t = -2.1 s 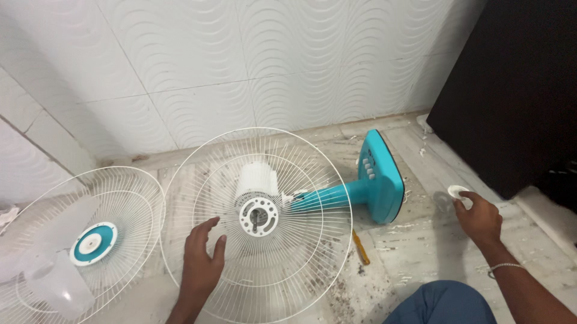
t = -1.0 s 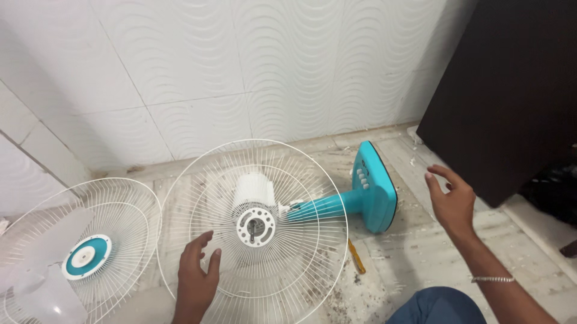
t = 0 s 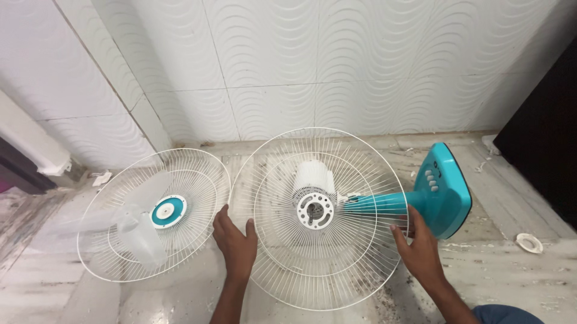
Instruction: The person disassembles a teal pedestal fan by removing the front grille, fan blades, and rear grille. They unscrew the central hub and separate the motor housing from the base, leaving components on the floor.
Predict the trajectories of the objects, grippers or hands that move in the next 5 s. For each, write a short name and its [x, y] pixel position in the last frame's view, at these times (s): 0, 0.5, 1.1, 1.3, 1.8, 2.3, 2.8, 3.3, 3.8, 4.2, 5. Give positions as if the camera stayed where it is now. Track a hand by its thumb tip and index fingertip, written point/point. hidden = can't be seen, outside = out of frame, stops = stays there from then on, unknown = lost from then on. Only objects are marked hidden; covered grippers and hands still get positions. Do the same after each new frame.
white wire rear fan grille: [315, 212] [314, 210] [314, 211] [312, 211] [313, 198] [301, 189] [298, 185] stops
teal fan body with white motor: [389, 203] [389, 203] [391, 203] [389, 201] [385, 196] [381, 186] [372, 182] [352, 177] [336, 179] stops
bundled white power cord: hidden hidden hidden hidden [452, 212] [452, 212] [452, 212] [452, 212] [452, 212] [436, 196] [387, 212]
left hand: [251, 222]/[225, 205] [237, 221]/[236, 214] [233, 218]/[234, 208] [231, 221]/[233, 211] [232, 220]/[234, 210] [223, 222]/[223, 215] [224, 227]/[225, 218] stops
right hand: [393, 227]/[406, 205] [405, 219]/[416, 202] [428, 209]/[458, 196] [428, 206]/[451, 201] [422, 205]/[440, 205] [414, 191]/[436, 188] [407, 187]/[426, 187] [382, 186]/[394, 184] [367, 191]/[378, 184] [418, 222]/[439, 194] [395, 227]/[391, 222]

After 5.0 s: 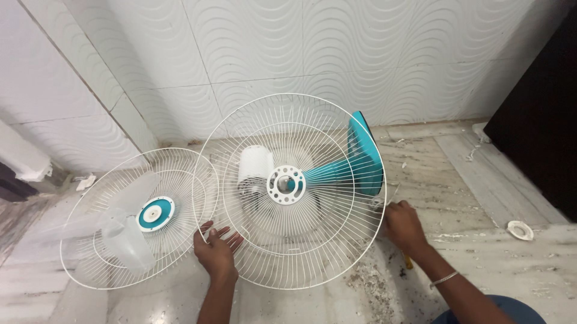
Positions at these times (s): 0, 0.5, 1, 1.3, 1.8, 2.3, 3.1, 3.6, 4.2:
white wire rear fan grille: [286, 185] [287, 187] [300, 185] [328, 172] [443, 135] [515, 145] [494, 175] [501, 176] [501, 176]
bundled white power cord: [379, 207] [361, 205] stops
left hand: [212, 231]/[212, 223] [212, 231]/[212, 224] [222, 224]/[222, 215] [239, 202]/[238, 191] [272, 190]/[272, 177] [306, 190]/[302, 178] [315, 205]/[312, 192] [313, 211]/[310, 200] [317, 208]/[314, 197]
right hand: [387, 221]/[383, 217] [363, 228]/[354, 209] [396, 207]/[390, 190] [418, 208]/[417, 187] [486, 209]/[490, 189] [510, 220]/[526, 211] [496, 218]/[494, 220] [529, 233]/[541, 230] [521, 241]/[530, 231]

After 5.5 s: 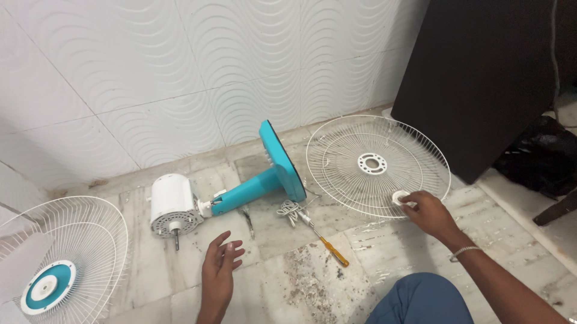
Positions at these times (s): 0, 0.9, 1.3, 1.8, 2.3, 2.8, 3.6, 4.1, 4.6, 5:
white plastic ring nut: [402, 198] [411, 205] [417, 202] [418, 209] [412, 216] stops
yellow-handled screwdriver: [331, 248] [331, 248] [331, 248] [331, 248] [331, 248] [331, 248] [331, 248] [331, 248] [323, 247] [307, 241]
left hand: [230, 245]/[230, 234] [219, 248]/[218, 236] [185, 266]/[185, 252] [183, 262]/[185, 249] [169, 269]/[170, 254] [160, 277]/[160, 260] [150, 274]/[150, 261] [150, 279]/[150, 266] [159, 281]/[159, 269] [165, 282]/[162, 269]
right hand: [403, 207]/[402, 201] [415, 208]/[413, 202] [410, 213]/[415, 204] [409, 216]/[415, 211] [396, 212]/[408, 202] [312, 240]/[307, 227] [287, 263]/[281, 252] [311, 246]/[310, 233] [326, 257]/[330, 242] [313, 252]/[311, 238]

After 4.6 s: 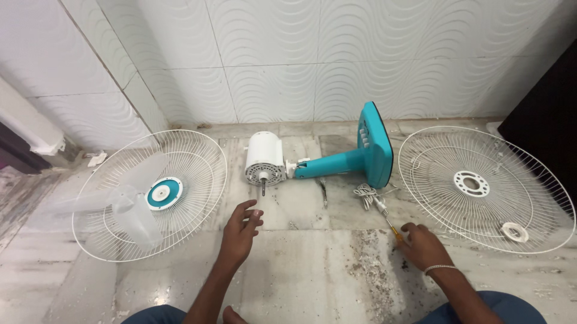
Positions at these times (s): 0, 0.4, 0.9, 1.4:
yellow-handled screwdriver: [397, 234] [385, 223] stops
left hand: [258, 211]/[255, 203] [261, 214]/[258, 204] [266, 188]/[260, 189] [268, 184]/[269, 187]
right hand: [398, 244]/[405, 232] [389, 234]/[389, 221] [387, 228]/[389, 218] [386, 229]/[389, 219]

